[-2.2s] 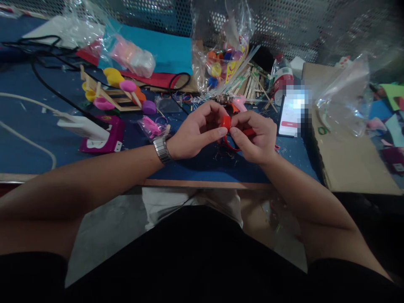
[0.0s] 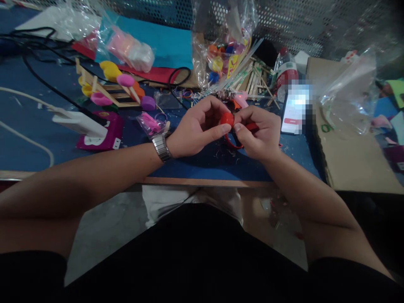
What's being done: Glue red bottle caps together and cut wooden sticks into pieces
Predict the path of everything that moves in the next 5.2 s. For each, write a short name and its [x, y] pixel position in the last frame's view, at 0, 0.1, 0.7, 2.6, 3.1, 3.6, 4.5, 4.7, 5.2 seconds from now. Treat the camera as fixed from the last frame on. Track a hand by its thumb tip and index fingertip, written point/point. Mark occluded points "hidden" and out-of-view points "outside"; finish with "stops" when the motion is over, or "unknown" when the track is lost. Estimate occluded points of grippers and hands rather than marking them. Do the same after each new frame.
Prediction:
red bottle cap on a thin stick: [227, 120] [226, 118] [223, 120] [223, 125] [214, 107] [211, 101] [220, 105] [220, 102] [217, 98]
pink hot glue gun: [241, 99] [241, 99] [241, 99] [240, 100] [272, 76] [268, 101] [266, 106] stops
left hand: [234, 128]/[227, 117] [232, 124]/[227, 117] [224, 119]/[228, 116] [226, 130]/[225, 124] [217, 96]/[213, 109] [210, 85]/[210, 101] [221, 102]/[214, 96] [225, 105]/[222, 94] [225, 103]/[216, 91]
right hand: [233, 123]/[234, 130] [239, 121]/[237, 131] [230, 122]/[233, 116] [237, 110]/[245, 112] [258, 87]/[258, 88] [260, 102]/[255, 114] [260, 111]/[246, 124] [262, 108]/[250, 124] [261, 106]/[251, 125]

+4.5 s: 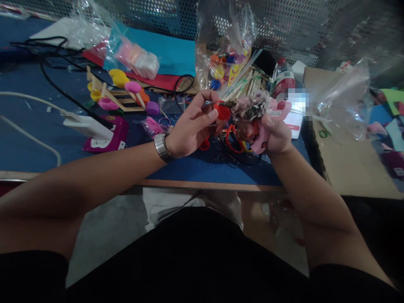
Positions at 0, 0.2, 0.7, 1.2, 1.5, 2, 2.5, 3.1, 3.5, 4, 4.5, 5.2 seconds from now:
red bottle cap on a thin stick: [222, 111] [222, 109] [219, 105] [219, 105] [219, 104] [218, 104] [216, 101] [216, 100] [214, 98] [213, 95] [212, 93] [211, 91]
left hand: [223, 109]/[216, 103] [227, 112]/[223, 101] [227, 109]/[218, 98] [224, 124]/[216, 97] [222, 124]/[214, 96] [222, 123]/[212, 95] [220, 122]/[209, 93] [218, 119]/[209, 92] [214, 119]/[209, 90] [214, 114]/[210, 85] [212, 110]/[209, 84] [214, 107]/[209, 80]
right hand: [260, 117]/[247, 129] [262, 115]/[250, 129] [260, 113]/[251, 130] [262, 111]/[251, 130] [261, 112]/[249, 131] [260, 113]/[248, 128] [260, 114]/[248, 126] [259, 113]/[248, 127] [261, 111]/[250, 125] [264, 104]/[250, 128] [261, 106]/[250, 125] [261, 109]/[250, 128]

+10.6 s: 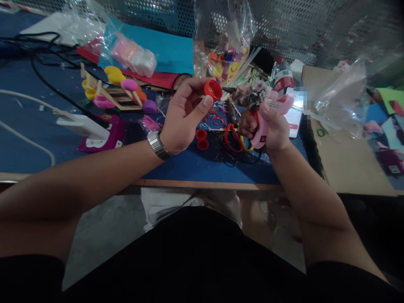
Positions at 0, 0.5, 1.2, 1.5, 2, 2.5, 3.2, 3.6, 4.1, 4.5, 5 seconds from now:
red bottle cap on a thin stick: [213, 90] [213, 92] [215, 95] [216, 95] [218, 97] [219, 99] [220, 100] stops
left hand: [211, 101]/[213, 84] [212, 99]/[214, 87] [212, 101]/[216, 89] [212, 103]/[216, 89] [213, 103]/[218, 90] [216, 105]/[220, 94] [218, 108]/[220, 94] [217, 107]/[219, 93] [217, 107]/[219, 93] [217, 108]/[219, 92] [222, 111]/[221, 94]
right hand: [264, 101]/[257, 122] [264, 101]/[255, 122] [264, 101]/[256, 121] [264, 101]/[256, 123] [263, 102]/[256, 123] [265, 100]/[256, 122] [262, 104]/[257, 124] [263, 104]/[255, 124] [262, 105]/[255, 126] [272, 99]/[252, 119] [267, 99]/[255, 119]

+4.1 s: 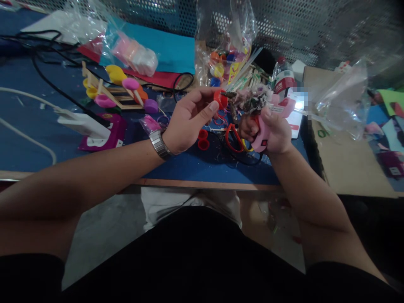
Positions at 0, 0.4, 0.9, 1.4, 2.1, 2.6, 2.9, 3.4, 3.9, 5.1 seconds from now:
red bottle cap on a thin stick: [220, 100] [221, 100] [223, 101] [221, 101] [235, 131] [238, 142] [237, 135] [230, 122] [226, 118] [225, 116]
pink hot glue gun: [269, 104] [272, 101] [272, 98] [278, 96] [263, 102] [254, 108] [246, 102] [216, 81] stops
left hand: [219, 107]/[221, 93] [219, 108]/[221, 92] [224, 112]/[223, 94] [223, 113]/[219, 91] [235, 146]/[237, 127] [234, 159]/[240, 137] [233, 156]/[238, 131] [230, 139]/[232, 115] [226, 129]/[228, 111] [224, 128]/[227, 109]
right hand: [264, 106]/[256, 126] [274, 99]/[254, 119] [269, 100]/[257, 119] [270, 88]/[256, 105] [247, 103]/[241, 103] [243, 112]/[233, 101] [244, 105]/[237, 114] [244, 122]/[249, 120] [239, 126]/[243, 121] [236, 123]/[240, 107]

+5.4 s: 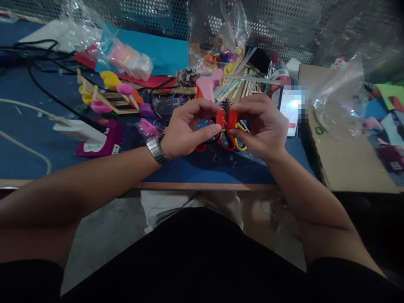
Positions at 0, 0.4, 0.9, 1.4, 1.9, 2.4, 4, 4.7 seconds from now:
red bottle cap: [233, 120] [230, 122] [229, 123] [229, 123] [231, 123] [231, 122] [229, 121] [228, 126]
left hand: [221, 130]/[222, 113] [223, 131]/[222, 115] [223, 130]/[222, 115] [223, 131]/[224, 114] [223, 134]/[224, 116] [221, 136]/[224, 117] [226, 142]/[227, 111] [227, 142]/[227, 119]
right hand: [227, 133]/[230, 112] [224, 137]/[227, 117] [223, 139]/[227, 118] [222, 135]/[226, 115] [224, 133]/[228, 116] [226, 131]/[233, 118] [227, 132]/[233, 109] [223, 133]/[219, 117]

